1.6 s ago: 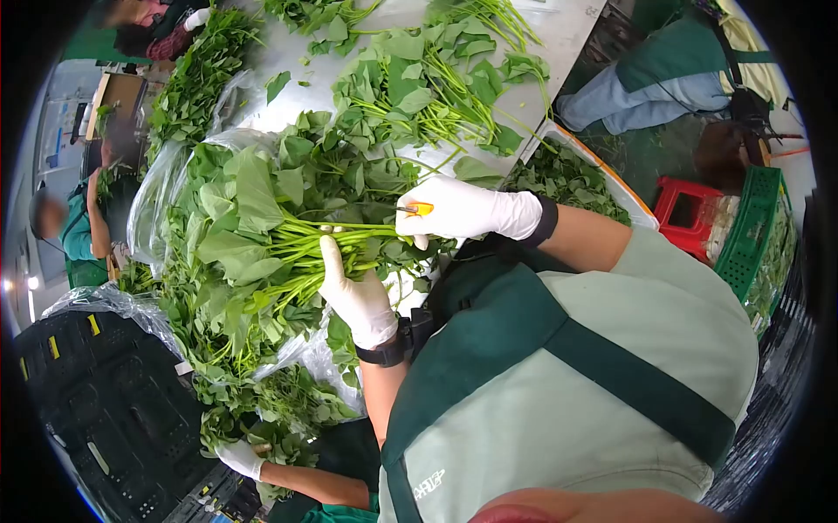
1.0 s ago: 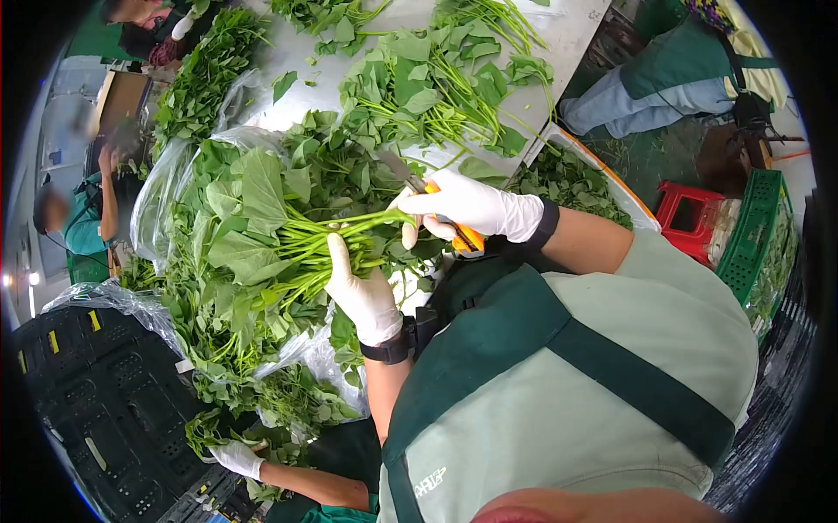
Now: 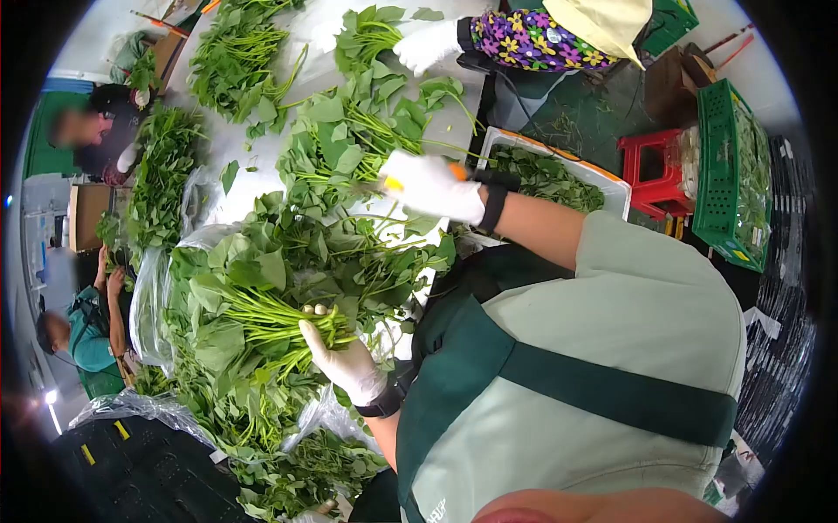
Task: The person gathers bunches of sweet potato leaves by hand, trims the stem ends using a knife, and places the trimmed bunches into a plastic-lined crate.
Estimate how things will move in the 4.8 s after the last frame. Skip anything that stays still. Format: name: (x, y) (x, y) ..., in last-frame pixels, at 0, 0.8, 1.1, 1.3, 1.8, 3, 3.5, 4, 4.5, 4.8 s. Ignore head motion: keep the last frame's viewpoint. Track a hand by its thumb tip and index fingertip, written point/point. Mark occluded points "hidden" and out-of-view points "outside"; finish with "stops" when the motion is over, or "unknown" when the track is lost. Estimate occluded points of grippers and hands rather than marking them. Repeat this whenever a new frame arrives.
orange utility knife: (416, 179) (400, 168) (370, 198) (382, 205) (397, 197) (397, 197) (397, 197) (384, 205) (408, 140) (408, 148)
thick bunch of sweet potato leaves: (262, 311) (258, 309) (252, 327) (250, 334) (254, 298) (158, 32) (264, 57) stops
left hand: (300, 328)/(307, 308) (308, 314)/(310, 291) (289, 330)/(289, 310) (294, 332)/(291, 311) (337, 292)/(297, 290) (368, 247)/(350, 225) (371, 246)/(354, 225) (374, 249)/(358, 228) (385, 269)/(364, 250) (393, 277)/(375, 259)
right hand: (391, 194)/(389, 182) (368, 176)/(358, 168) (361, 212)/(349, 196) (374, 221)/(365, 207) (353, 323)/(310, 252) (191, 32)/(201, 7) (320, 68)/(310, 36) (395, 205)/(389, 195) (404, 149)/(404, 141) (388, 166)/(391, 157)

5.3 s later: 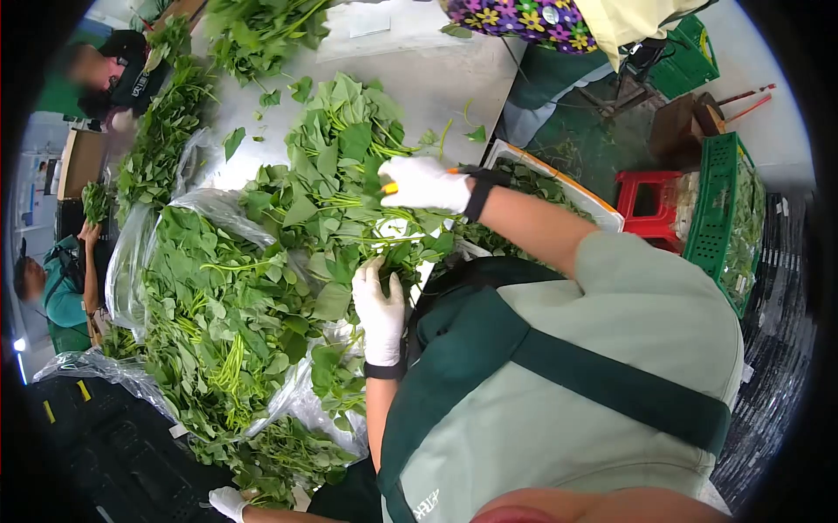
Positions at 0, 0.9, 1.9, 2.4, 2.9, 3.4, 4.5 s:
orange utility knife: (409, 183) (465, 177) (437, 249) (406, 217) (410, 227) (380, 235) (427, 218)
smaller bunch of sweet potato leaves: hidden (311, 230) (327, 254) (316, 242) (304, 261) (320, 230) (319, 254)
left hand: (393, 277)/(381, 259) (348, 217)/(359, 222) (347, 250)/(356, 242) (368, 241)/(371, 233) (337, 257)/(344, 245) (406, 267)/(367, 233) (375, 269)/(345, 252)
right hand: (385, 199)/(390, 182) (449, 184)/(453, 165) (437, 262)/(432, 249) (390, 242)/(393, 222) (397, 254)/(400, 249) (375, 254)/(366, 233) (412, 241)/(413, 224)

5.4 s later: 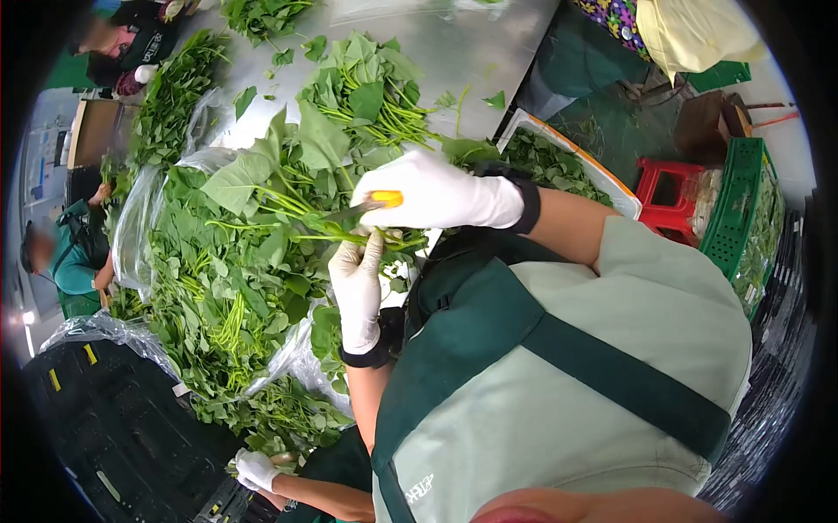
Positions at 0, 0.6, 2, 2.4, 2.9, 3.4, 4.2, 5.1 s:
orange utility knife: (382, 199) (399, 172) (421, 127) (425, 74) (456, 146) (431, 139) (397, 207) (386, 222)
smaller bunch of sweet potato leaves: (308, 209) (298, 238) (269, 312) (262, 296) (266, 280) (263, 281) (264, 257) (274, 268)
left hand: (377, 235)/(380, 223) (355, 229)/(363, 222) (315, 266)/(310, 265) (335, 267)/(322, 257) (339, 251)/(326, 240) (339, 250)/(327, 237) (340, 240)/(327, 226) (342, 245)/(337, 230)
right hand: (371, 220)/(370, 203) (380, 193)/(372, 177) (413, 132)/(421, 125) (403, 84)/(412, 93) (421, 105)/(430, 129) (405, 146)/(403, 153) (373, 226)/(375, 225) (372, 239)/(379, 236)

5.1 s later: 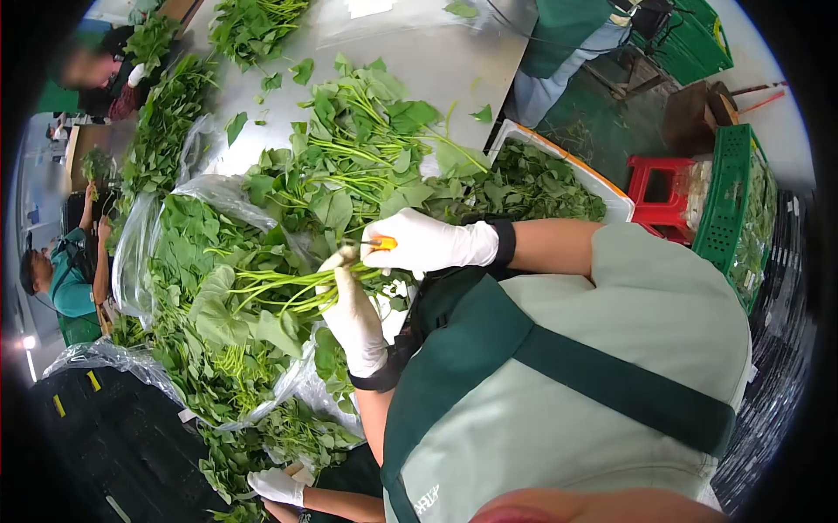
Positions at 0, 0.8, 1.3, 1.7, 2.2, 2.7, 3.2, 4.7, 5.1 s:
orange utility knife: (382, 243) (393, 170) (401, 187) (411, 224) (373, 251) (401, 157) (392, 168) (423, 139) (398, 166)
smaller bunch of sweet potato leaves: (275, 294) (208, 269) (278, 228) (225, 301) (258, 268) (243, 292) (259, 268) (249, 275) (254, 286)
left hand: (340, 269)/(334, 254) (286, 262)/(280, 248) (320, 250)/(327, 243) (300, 281)/(308, 267) (311, 276)/(318, 253) (289, 297)/(294, 286) (303, 262)/(307, 249) (288, 279)/(306, 275) (287, 287)/(300, 274)
right hand: (369, 261)/(375, 257) (391, 176)/(386, 166) (391, 198)/(378, 182) (404, 231)/(407, 229) (357, 267)/(365, 256) (386, 164)/(389, 158) (365, 185)/(363, 182) (394, 149)/(387, 155) (369, 172)/(369, 181)

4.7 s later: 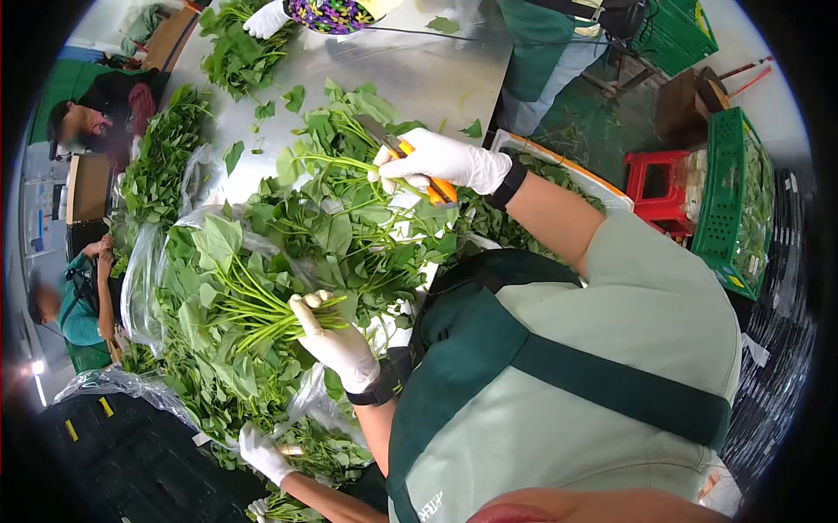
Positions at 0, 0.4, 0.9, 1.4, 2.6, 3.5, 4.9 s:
orange utility knife: (412, 162) (390, 190) (389, 190) (362, 111) (414, 235) (392, 156) (414, 158)
smaller bunch of sweet potato leaves: (255, 303) (261, 313) (253, 309) (265, 286) (248, 308) (255, 292) (259, 292)
left hand: (293, 305)/(310, 300) (292, 313)/(303, 300) (293, 312)/(316, 321) (316, 302)/(321, 290) (293, 301)/(295, 294) (296, 304)/(315, 319) (309, 303)/(324, 317)
right hand: (385, 174)/(380, 180) (363, 198)/(364, 206) (383, 195)/(386, 192) (349, 126)/(355, 126) (407, 245)/(415, 244) (384, 164)/(389, 154) (409, 172)/(422, 167)

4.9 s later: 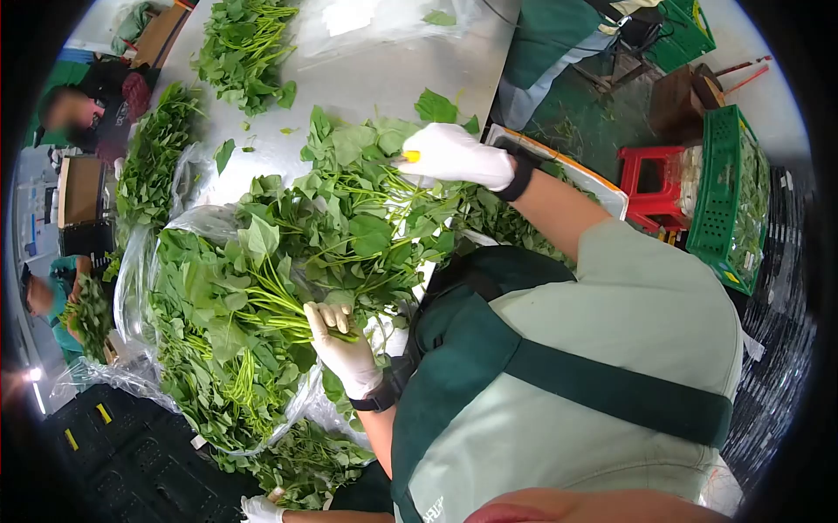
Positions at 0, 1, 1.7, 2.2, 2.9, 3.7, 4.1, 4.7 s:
orange utility knife: (412, 156) (416, 142) (398, 191) (402, 190) (408, 188) (380, 214) (404, 200) (404, 200)
smaller bunch of sweet potato leaves: (255, 298) (242, 316) (305, 242) (532, 166) (258, 240) (285, 171) outside (222, 61)
pile of loose leaf trimmings: (360, 235) (360, 235) (397, 234) (558, 225) (541, 178) (541, 178) hidden hidden
left hand: (307, 308)/(323, 322) (312, 319)/(332, 328) (307, 285)/(312, 269) (534, 217)/(534, 221) (306, 250)/(323, 248) (355, 222)/(347, 218) (371, 224)/(345, 204) (370, 223)/(345, 203)
right hand: (407, 170)/(420, 165) (411, 152)/(422, 152) (370, 228)/(359, 225) (562, 187)/(553, 181) (386, 207)/(381, 202) (323, 202)/(323, 210) (238, 1)/outside (257, 58)/(249, 51)

